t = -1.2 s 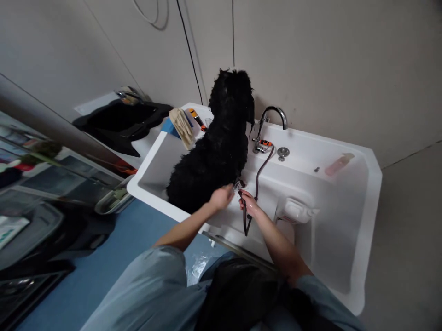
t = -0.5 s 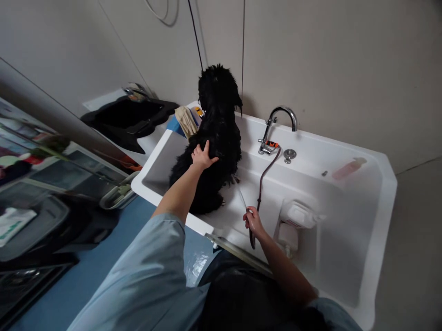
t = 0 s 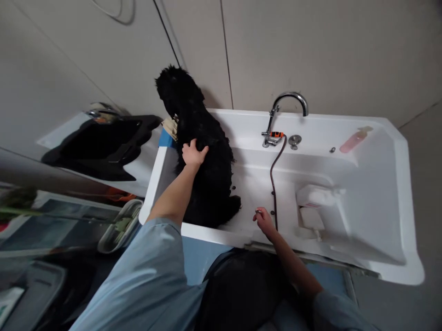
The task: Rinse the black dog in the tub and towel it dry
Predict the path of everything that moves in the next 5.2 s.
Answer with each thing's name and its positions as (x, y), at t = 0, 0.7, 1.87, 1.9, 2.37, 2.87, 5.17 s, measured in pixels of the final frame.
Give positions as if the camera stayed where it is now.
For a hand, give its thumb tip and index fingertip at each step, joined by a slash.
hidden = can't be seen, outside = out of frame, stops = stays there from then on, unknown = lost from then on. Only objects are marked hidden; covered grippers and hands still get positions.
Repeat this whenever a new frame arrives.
spray nozzle with brown hose: (258, 214) hidden (192, 217) (191, 216) (191, 193) (187, 168) (157, 213)
left hand: (207, 148)/(195, 141) (210, 159)/(202, 150) (205, 178)/(205, 167) (204, 177)/(205, 166) (197, 150)/(195, 139) (194, 129)/(195, 121) unknown

